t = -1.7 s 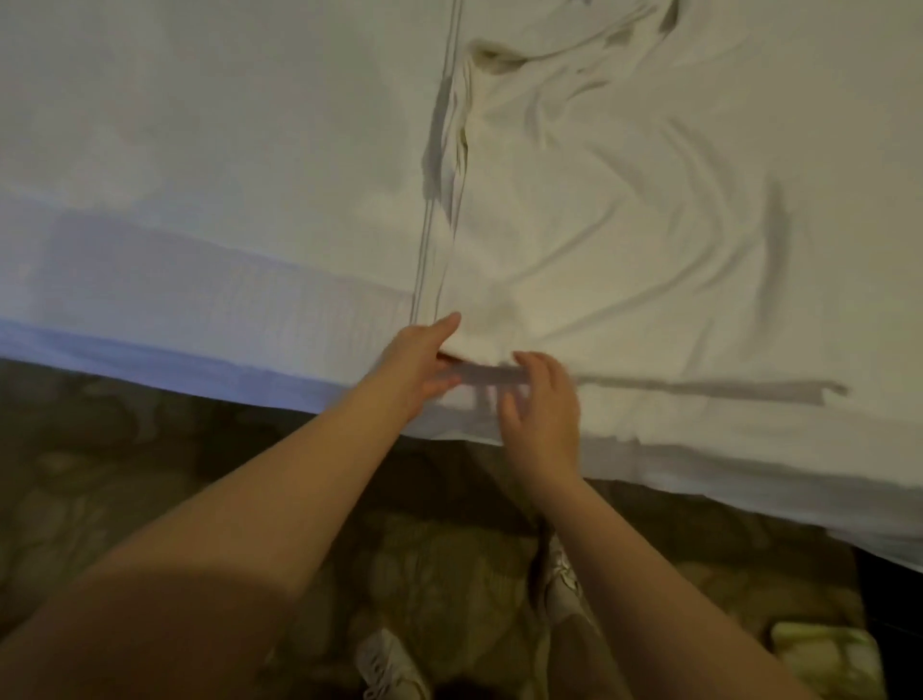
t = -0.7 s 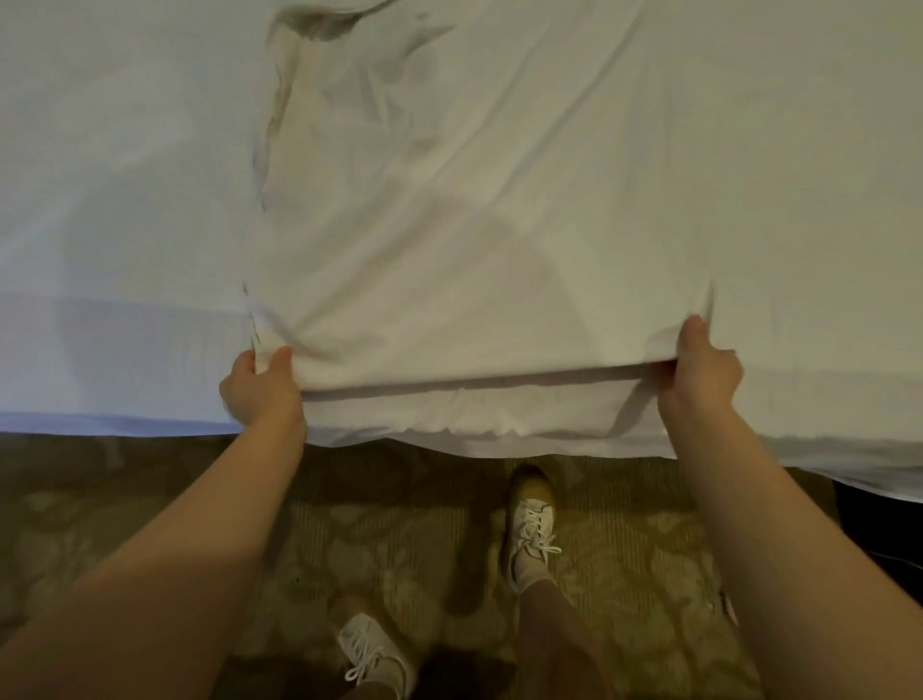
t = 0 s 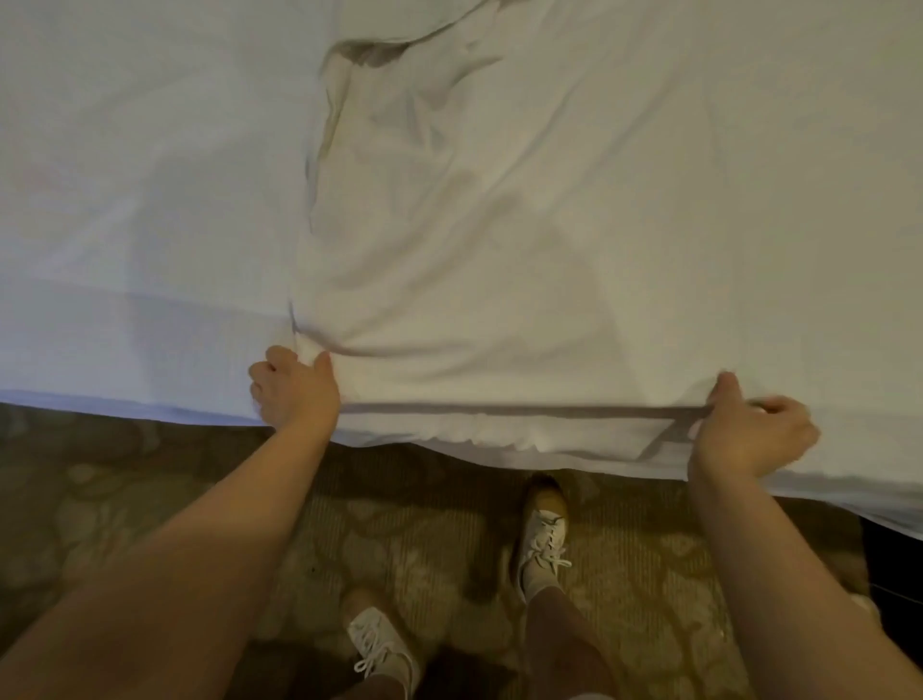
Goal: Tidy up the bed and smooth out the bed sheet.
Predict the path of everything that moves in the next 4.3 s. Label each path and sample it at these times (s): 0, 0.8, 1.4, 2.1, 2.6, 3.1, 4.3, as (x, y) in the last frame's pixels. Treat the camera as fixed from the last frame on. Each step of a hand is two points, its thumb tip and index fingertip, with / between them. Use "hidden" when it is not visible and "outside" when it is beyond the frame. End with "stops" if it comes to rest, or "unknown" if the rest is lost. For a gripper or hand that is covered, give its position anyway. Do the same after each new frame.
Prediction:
white folded bed sheet: (512, 195) (492, 156) (459, 89) (459, 75) (452, 58) (442, 81) (452, 87)
left hand: (319, 350)/(287, 356) (367, 110)/(336, 76) outside (340, 4)/outside (338, 7)/outside (344, 8)/outside outside
right hand: (733, 379)/(744, 399) (457, 98)/(476, 67) outside outside outside outside outside

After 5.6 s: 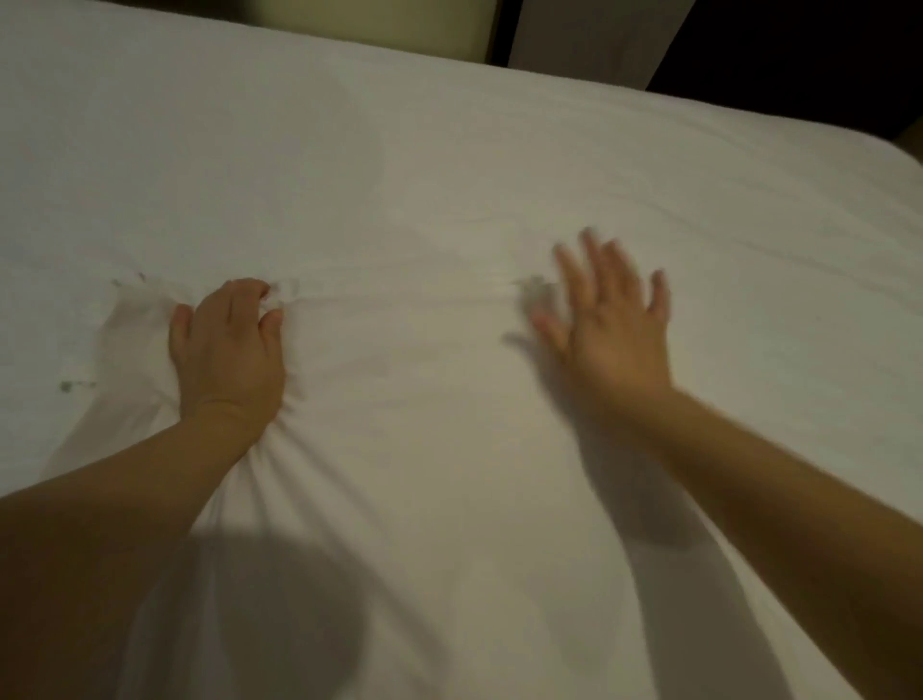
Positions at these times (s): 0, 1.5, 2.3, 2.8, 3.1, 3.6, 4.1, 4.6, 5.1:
white folded bed sheet: (411, 556) outside hidden hidden hidden hidden hidden outside outside
right hand: (529, 313)/(554, 258) outside unknown

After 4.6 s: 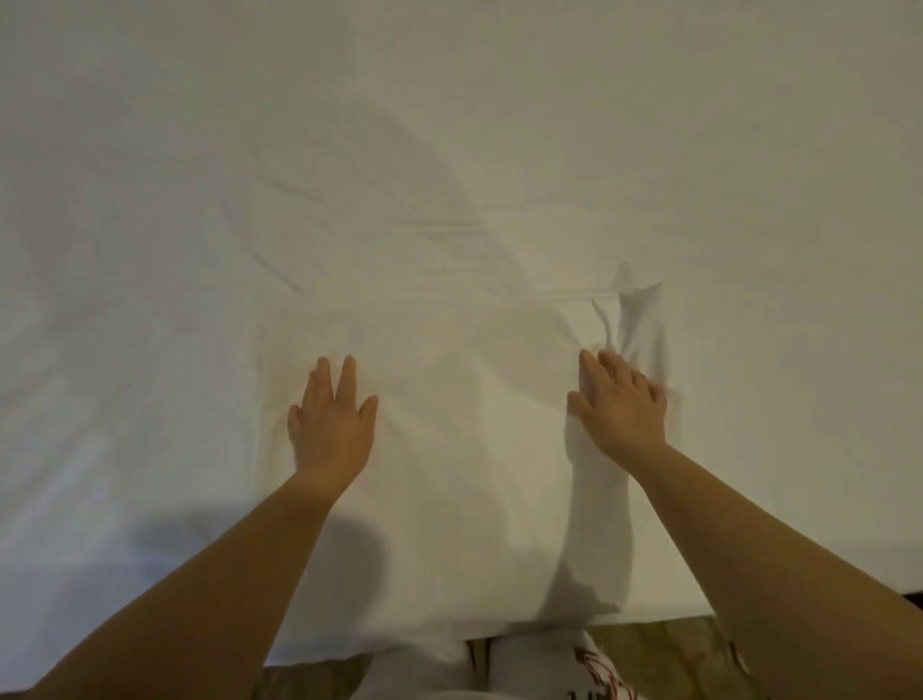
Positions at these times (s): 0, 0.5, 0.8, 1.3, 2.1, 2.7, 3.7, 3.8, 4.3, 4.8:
white folded bed sheet: (469, 455) (474, 457) (475, 482) outside outside hidden hidden hidden hidden (463, 465)
left hand: (369, 395)/(345, 357) (331, 525)/(265, 500) (293, 582)/(268, 572) outside unknown
right hand: (576, 388)/(587, 349) (630, 484)/(685, 447) (656, 567)/(695, 504) outside unknown

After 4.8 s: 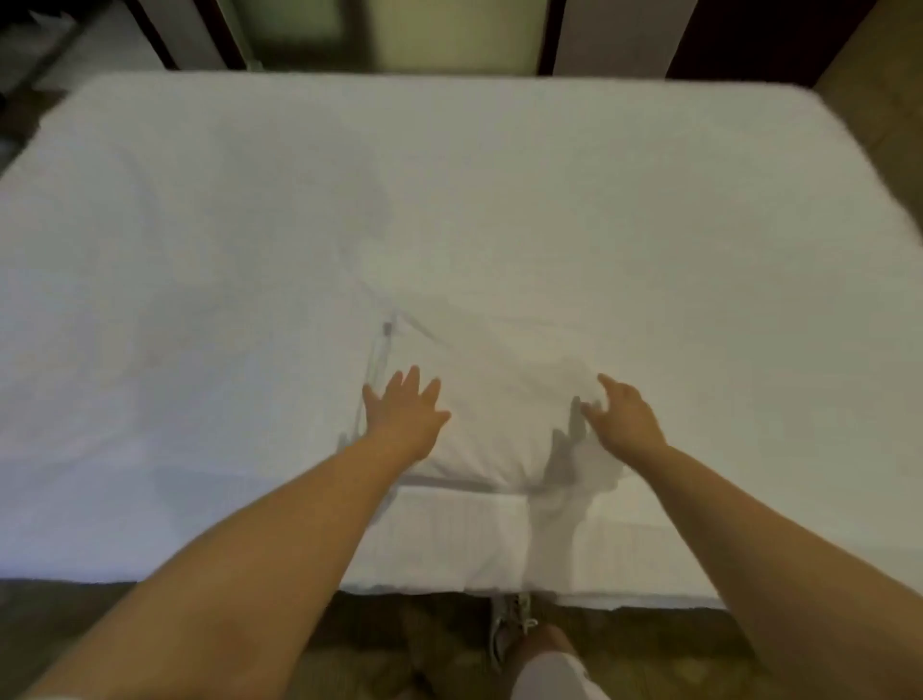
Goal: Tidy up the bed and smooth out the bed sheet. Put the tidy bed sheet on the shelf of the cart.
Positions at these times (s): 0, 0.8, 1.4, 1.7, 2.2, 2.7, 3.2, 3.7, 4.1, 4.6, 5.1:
white folded bed sheet: (490, 407) (491, 405) (497, 410) (461, 370) outside outside outside outside outside outside outside
left hand: (444, 408)/(433, 373) (389, 370)/(382, 387) (391, 390)/(365, 414) (346, 356)/(342, 373) outside outside outside outside outside outside outside
right hand: (582, 402)/(601, 377) (600, 364)/(626, 365) (582, 385)/(596, 394) (553, 319)/(561, 317) outside outside outside outside outside outside outside

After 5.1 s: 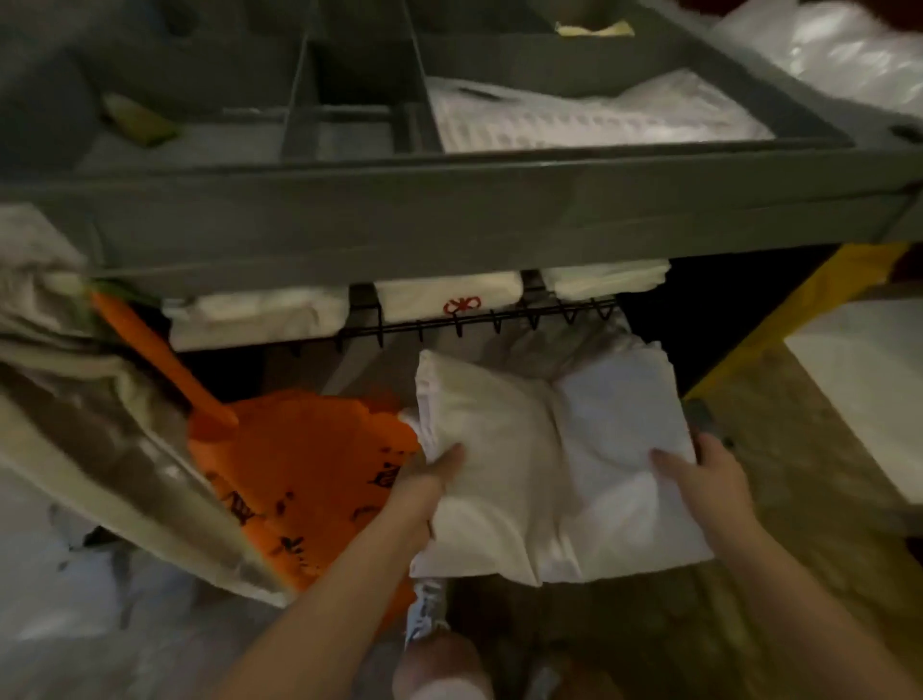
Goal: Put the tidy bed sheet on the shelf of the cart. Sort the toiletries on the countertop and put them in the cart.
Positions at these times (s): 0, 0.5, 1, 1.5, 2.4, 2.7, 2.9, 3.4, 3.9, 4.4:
white folded bed sheet: (555, 469) (576, 465) (441, 435) (434, 383) (434, 344) (428, 368) (425, 368) (452, 379) stops
left hand: (467, 438)/(449, 450) (476, 431)/(462, 429) (332, 422)/(323, 425) (324, 360)/(318, 360) (337, 358)/(341, 355) (357, 405)/(331, 404) (384, 428)/(330, 425) (443, 487)/(431, 438) (479, 345)/(472, 303) outside
right hand: (652, 443)/(668, 432) (693, 462)/(704, 440) (529, 411)/(531, 406) (513, 345)/(532, 341) (485, 337)/(485, 324) (479, 390)/(481, 382) (470, 409)/(476, 408) (521, 467)/(521, 425) (644, 344)/(638, 306) outside

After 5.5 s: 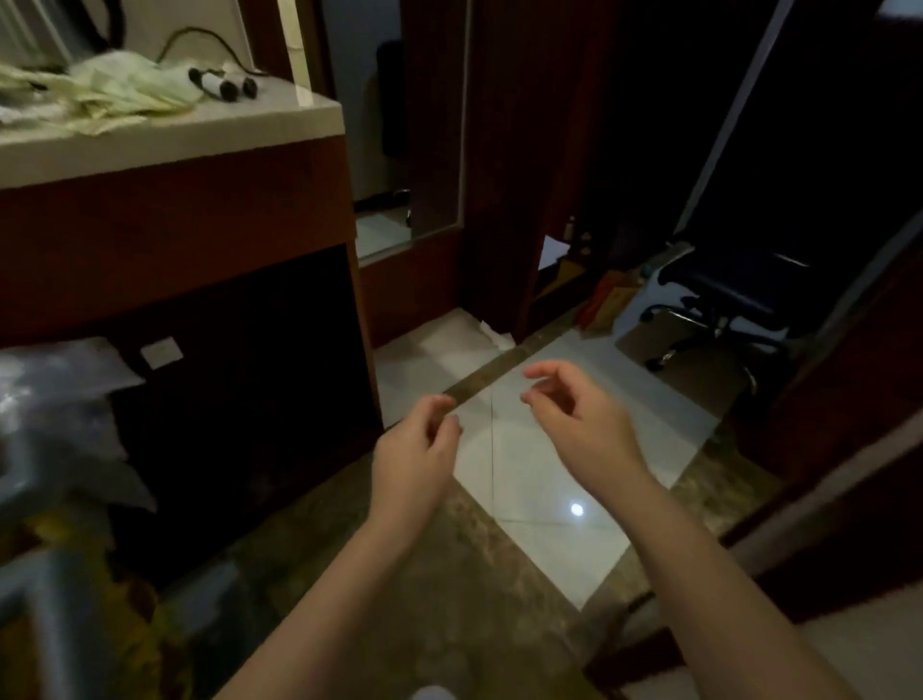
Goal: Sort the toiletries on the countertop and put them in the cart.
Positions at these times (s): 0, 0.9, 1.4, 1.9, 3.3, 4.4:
bunch of pale yellow toiletry packets: (108, 94) (108, 94) (120, 135) (116, 125) (88, 123) (59, 67)
left hand: (455, 414)/(459, 396) (187, 131)/(187, 124) (128, 102)/(71, 66) (128, 108)/(70, 40) (80, 77)/(82, 79) (55, 32)/(38, 10)
right hand: (529, 389)/(520, 373) (250, 108)/(240, 101) (113, 95)/(118, 56) (111, 101)/(102, 39) (66, 67)/(85, 53) (66, 46)/outside

